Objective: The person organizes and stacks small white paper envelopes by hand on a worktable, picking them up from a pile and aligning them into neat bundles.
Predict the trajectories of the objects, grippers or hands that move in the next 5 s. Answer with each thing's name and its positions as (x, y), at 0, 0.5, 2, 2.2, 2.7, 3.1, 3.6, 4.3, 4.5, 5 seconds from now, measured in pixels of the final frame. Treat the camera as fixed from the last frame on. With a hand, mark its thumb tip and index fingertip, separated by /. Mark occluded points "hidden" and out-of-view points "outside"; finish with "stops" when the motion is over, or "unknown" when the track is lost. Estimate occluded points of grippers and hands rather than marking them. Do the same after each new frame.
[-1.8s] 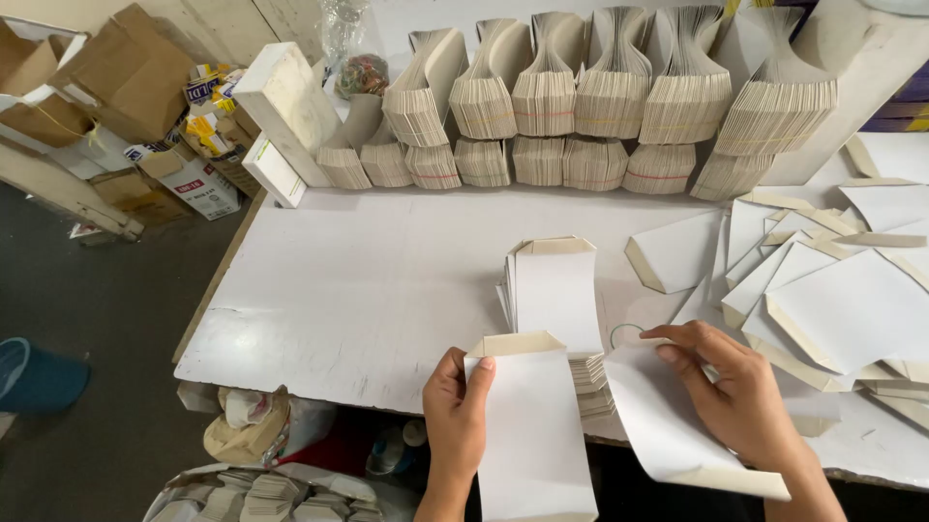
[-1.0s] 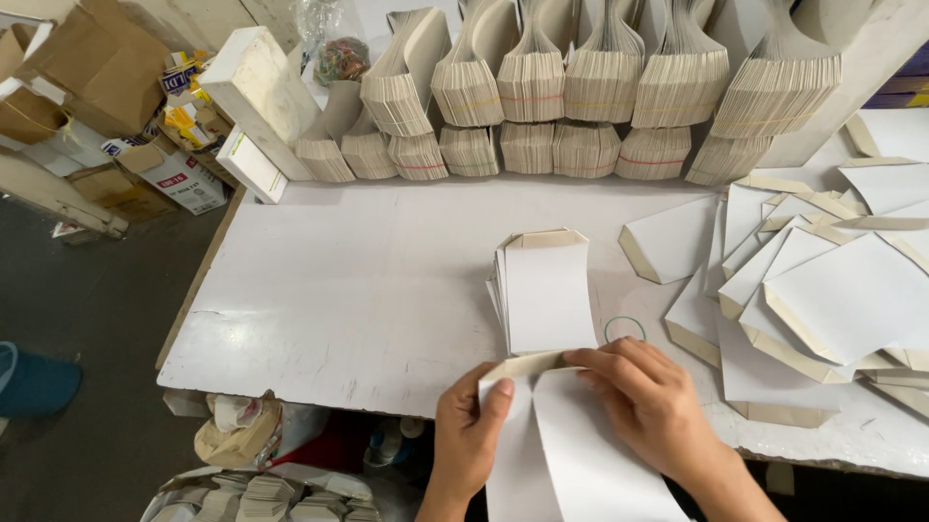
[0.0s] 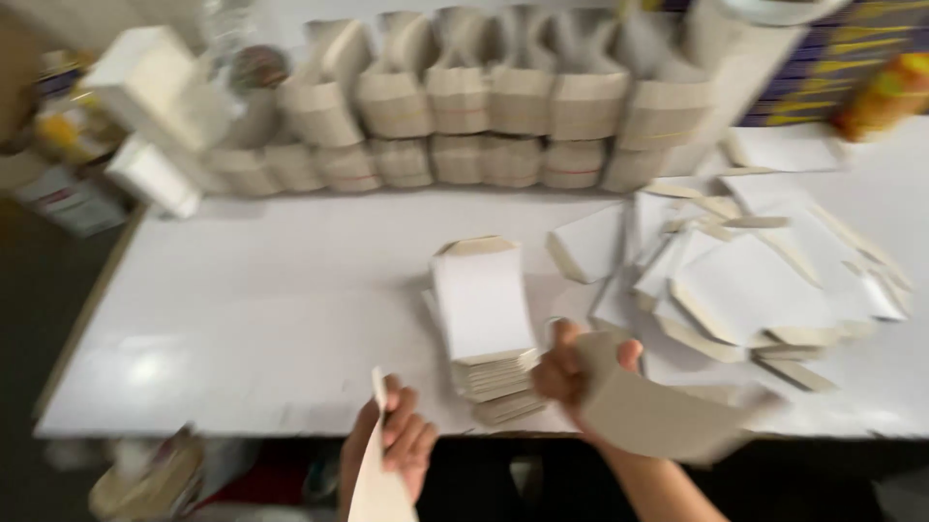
white paper envelope: (377, 471) (364, 485) (746, 246) stops
white paper envelope: (668, 406) (617, 339) (597, 434) (618, 471) (619, 472) (610, 466) (626, 519) outside outside (801, 299)
left hand: (375, 397)/(388, 406) (345, 415)/(383, 430) (744, 231)/(708, 170) (659, 397)/(633, 339) (596, 500)/(581, 451) outside/(600, 445) (623, 521)/(586, 447) (531, 493)/outside (534, 499)/outside (496, 496)/(515, 516)
right hand: (639, 349)/(574, 368) (563, 304)/(590, 257) (568, 380)/(575, 376) (566, 384)/(579, 380) (629, 331)/(599, 364) (662, 399)/(659, 411) (689, 478)/(665, 459) (615, 468)/(585, 457) (631, 461)/(609, 448) (871, 257)/(904, 246)

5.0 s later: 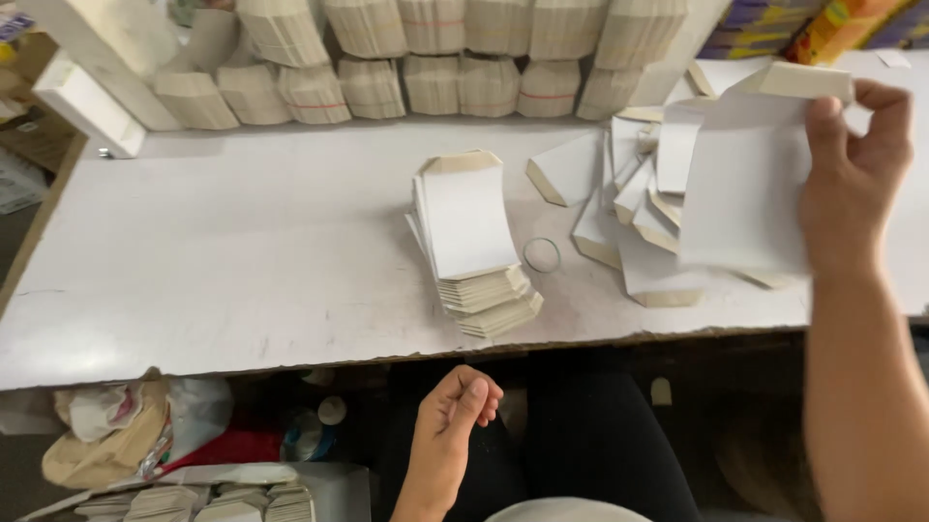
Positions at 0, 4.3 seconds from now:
white paper envelope: (752, 174) (691, 153)
left hand: (481, 380)/(499, 400) (343, 398)/(386, 376)
right hand: (812, 121)/(838, 111) (474, 292)/(481, 270)

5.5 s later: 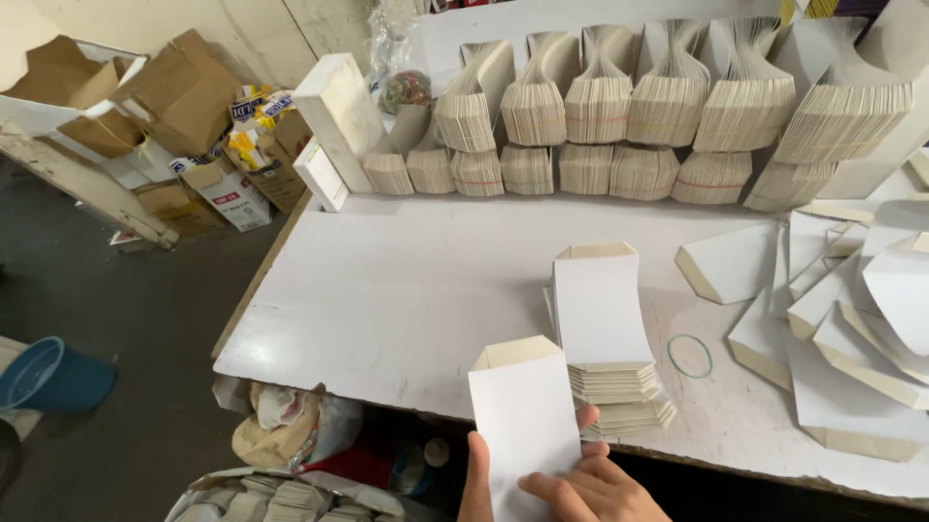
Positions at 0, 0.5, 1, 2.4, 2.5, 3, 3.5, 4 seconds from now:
bundle of white paper envelopes: (525, 428) (525, 433) (470, 425) (475, 450) (475, 452) (479, 426) (505, 418) (552, 402)
right hand: (544, 493)/(539, 473) (535, 473)/(547, 378) (585, 400)/(591, 362) (583, 388)/(592, 330) (591, 396)/(594, 357) (573, 459)/(583, 448) (532, 507)/(520, 484) (565, 382)/(573, 350)

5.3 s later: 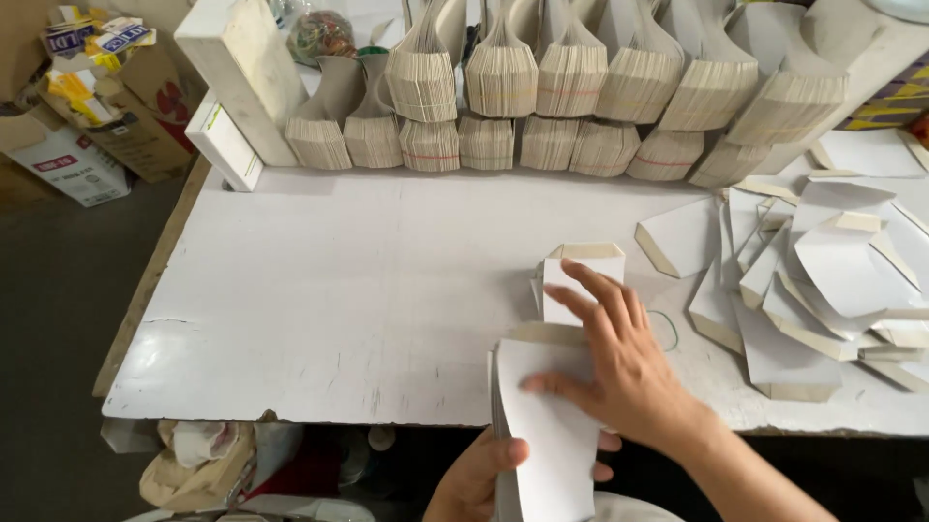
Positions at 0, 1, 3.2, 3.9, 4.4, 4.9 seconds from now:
bundle of white paper envelopes: (547, 428) (577, 423) (477, 390) (464, 408) (589, 434) (473, 394)
left hand: (523, 476)/(541, 412) (574, 460)/(594, 415) (482, 453)/(476, 376) (458, 405)/(458, 363) unknown
right hand: (532, 378)/(551, 303) (563, 369)/(558, 327) (559, 434)/(550, 411) (579, 408)/(584, 386) (574, 394)/(587, 344) (543, 471)/(541, 457)

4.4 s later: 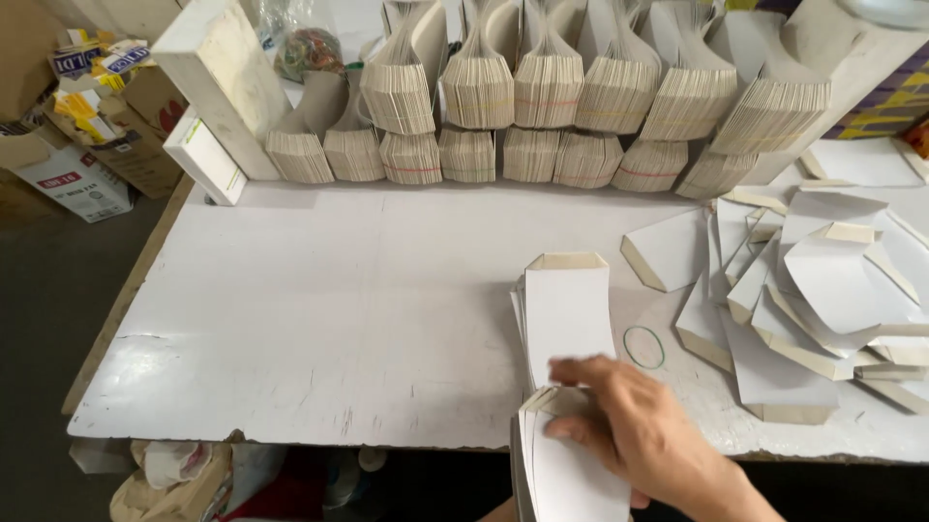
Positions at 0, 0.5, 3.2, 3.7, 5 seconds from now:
bundle of white paper envelopes: (569, 467) (451, 417) hidden (496, 409) (536, 463)
right hand: (556, 422)/(572, 371) (531, 498)/(530, 483) (594, 419)/(583, 389) (535, 487)/(538, 473) (544, 480)/(534, 435)

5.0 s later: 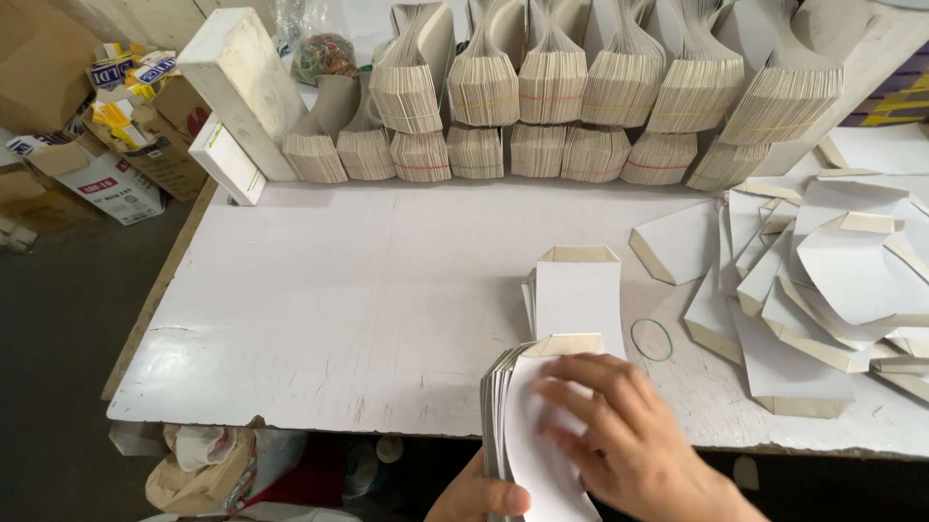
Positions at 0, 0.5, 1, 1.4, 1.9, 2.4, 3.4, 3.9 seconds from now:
bundle of white paper envelopes: (540, 432) (550, 443) (462, 418) (456, 412) (488, 412) (527, 456) (474, 421) (511, 418)
left hand: (525, 491)/(545, 413) (517, 493)/(539, 392) (458, 469)/(473, 348) (428, 428)/(462, 354) (444, 429)/(510, 379) (510, 501)/(546, 430) (442, 417)/(471, 367) (459, 419)/(495, 369)
right hand: (548, 447)/(536, 404) (566, 384)/(557, 313) (545, 489)/(552, 462) (578, 412)/(584, 401) (504, 521)/(476, 445) (524, 399)/(527, 358) (580, 421)/(572, 386) (517, 481)/(535, 452)

